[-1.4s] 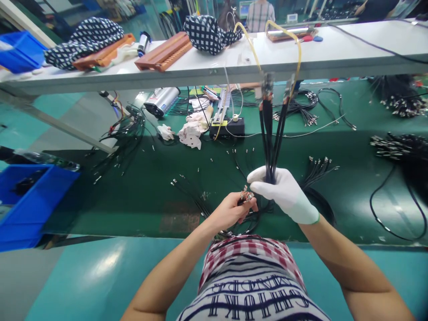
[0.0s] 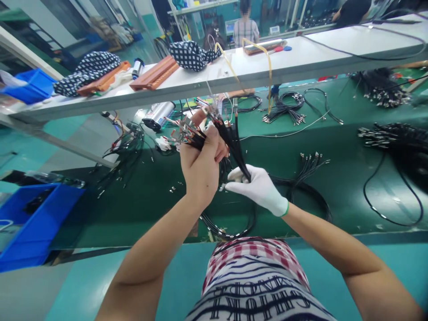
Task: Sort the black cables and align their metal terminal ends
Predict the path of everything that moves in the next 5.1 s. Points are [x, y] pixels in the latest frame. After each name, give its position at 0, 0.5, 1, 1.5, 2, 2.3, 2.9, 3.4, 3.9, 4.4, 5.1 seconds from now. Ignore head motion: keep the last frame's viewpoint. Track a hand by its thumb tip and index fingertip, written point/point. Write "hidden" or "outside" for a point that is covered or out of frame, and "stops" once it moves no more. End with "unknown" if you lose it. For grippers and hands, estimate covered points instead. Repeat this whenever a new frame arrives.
bundle of black cables with metal terminals: [233, 196] [229, 206] [237, 177] [234, 180] [235, 180] [234, 179] [246, 184] [284, 216] [292, 222] [327, 215] [314, 223]
left hand: [219, 122]/[218, 123] [246, 137]/[242, 139] [235, 184]/[235, 177] [225, 185]/[228, 185] [226, 189]/[227, 175] [234, 183]/[235, 179] [240, 200]/[238, 179] [266, 218]/[275, 217] [291, 230]/[284, 229] [312, 183]/[310, 177] [281, 202]/[279, 189]
right hand: [229, 183]/[231, 176] [227, 181]/[248, 184] [248, 154]/[243, 160] [245, 159]/[241, 165] [254, 156]/[248, 164] [252, 158]/[247, 164] [259, 159]/[255, 164] [317, 160]/[312, 170] [290, 182]/[278, 187] [333, 206]/[325, 202] [328, 213]/[331, 205]

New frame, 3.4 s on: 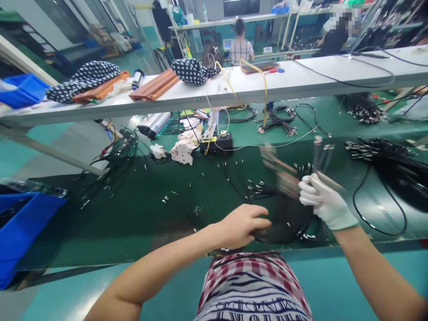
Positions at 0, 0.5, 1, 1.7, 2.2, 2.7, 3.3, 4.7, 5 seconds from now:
bundle of black cables with metal terminals: [281, 232] [288, 236] [320, 227] [309, 234] [311, 236] [311, 236] hidden hidden hidden
thin bundle of black cables with metal terminals: [214, 251] [214, 251] [214, 251] [214, 251] [226, 252] [226, 236] [206, 244] [213, 259] [198, 256]
left hand: [263, 232]/[271, 231] [287, 243]/[280, 242] [306, 195]/[303, 188] [276, 213]/[274, 200] [238, 252]/[240, 249] [231, 234]/[233, 234] [211, 231]/[216, 230] unknown
right hand: [309, 175]/[305, 184] [285, 195]/[274, 199] [326, 217]/[318, 213] [321, 224]/[324, 215] [328, 223]/[331, 215] [258, 230]/[255, 221] [220, 236]/[219, 230] [228, 187]/[225, 190] [215, 208]/[211, 209]

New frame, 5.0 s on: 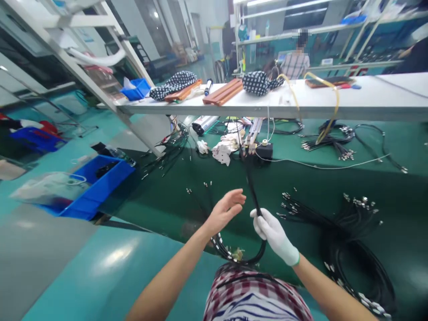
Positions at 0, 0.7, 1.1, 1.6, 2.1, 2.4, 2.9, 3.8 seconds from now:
thin bundle of black cables with metal terminals: [242, 262] [259, 277] [261, 275] [270, 278] [312, 296] [328, 308] [281, 272] [285, 271]
left hand: [243, 208]/[244, 193] [267, 199]/[267, 200] [273, 214]/[270, 216] [282, 193]/[284, 201] [324, 220]/[316, 227] [327, 220]/[314, 231] [300, 180]/[295, 191] [300, 192]/[294, 201]
right hand: [258, 218]/[252, 217] [274, 227]/[264, 232] [276, 227]/[267, 236] [288, 218]/[278, 210] [333, 204]/[305, 179] [328, 211]/[304, 189] [297, 206]/[287, 192] [272, 224]/[270, 220]

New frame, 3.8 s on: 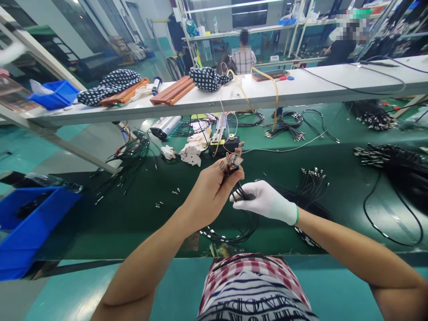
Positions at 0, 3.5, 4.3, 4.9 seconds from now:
thin bundle of black cables with metal terminals: [227, 240] [267, 231] outside outside
left hand: [241, 170]/[242, 181] [203, 169]/[206, 177] outside/[423, 229] [396, 196]/[377, 207]
right hand: [234, 207]/[233, 204] outside outside [386, 211]/[381, 212]

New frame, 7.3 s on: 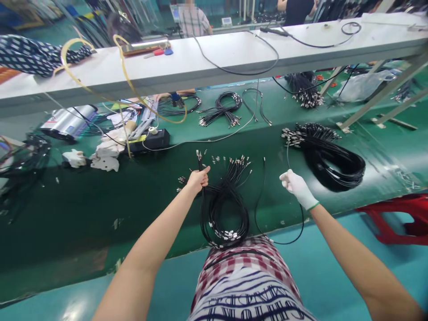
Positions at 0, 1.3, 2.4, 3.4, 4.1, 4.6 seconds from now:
thin bundle of black cables with metal terminals: [221, 245] [221, 250] [226, 245] [227, 238] hidden hidden
looped bundle of black cables: [226, 201] [226, 201] [226, 201] [226, 201] [225, 203] [222, 214]
single black cable: [281, 243] [259, 233] hidden hidden hidden hidden
left hand: [214, 165]/[204, 172] [163, 185]/[162, 195] [165, 176]/[162, 190] [231, 200]/[227, 182] [223, 200]/[219, 189] [216, 210]/[207, 206]
right hand: [290, 170]/[281, 180] [246, 179]/[244, 178] [235, 191]/[234, 192] [213, 195]/[215, 202] [239, 217]/[243, 206] [240, 216]/[240, 214]

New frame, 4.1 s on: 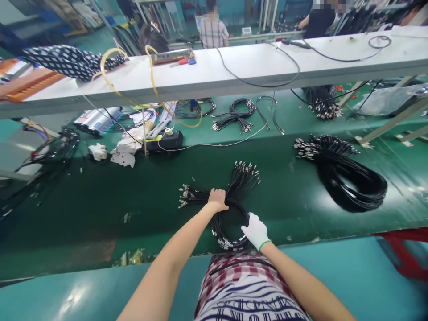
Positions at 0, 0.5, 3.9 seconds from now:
looped bundle of black cables: [231, 210] [226, 221] [35, 226]
left hand: [229, 207]/[225, 195] [221, 217]/[212, 211] [19, 218]/[35, 218]
right hand: [244, 226]/[249, 215] [245, 226]/[244, 223] unknown

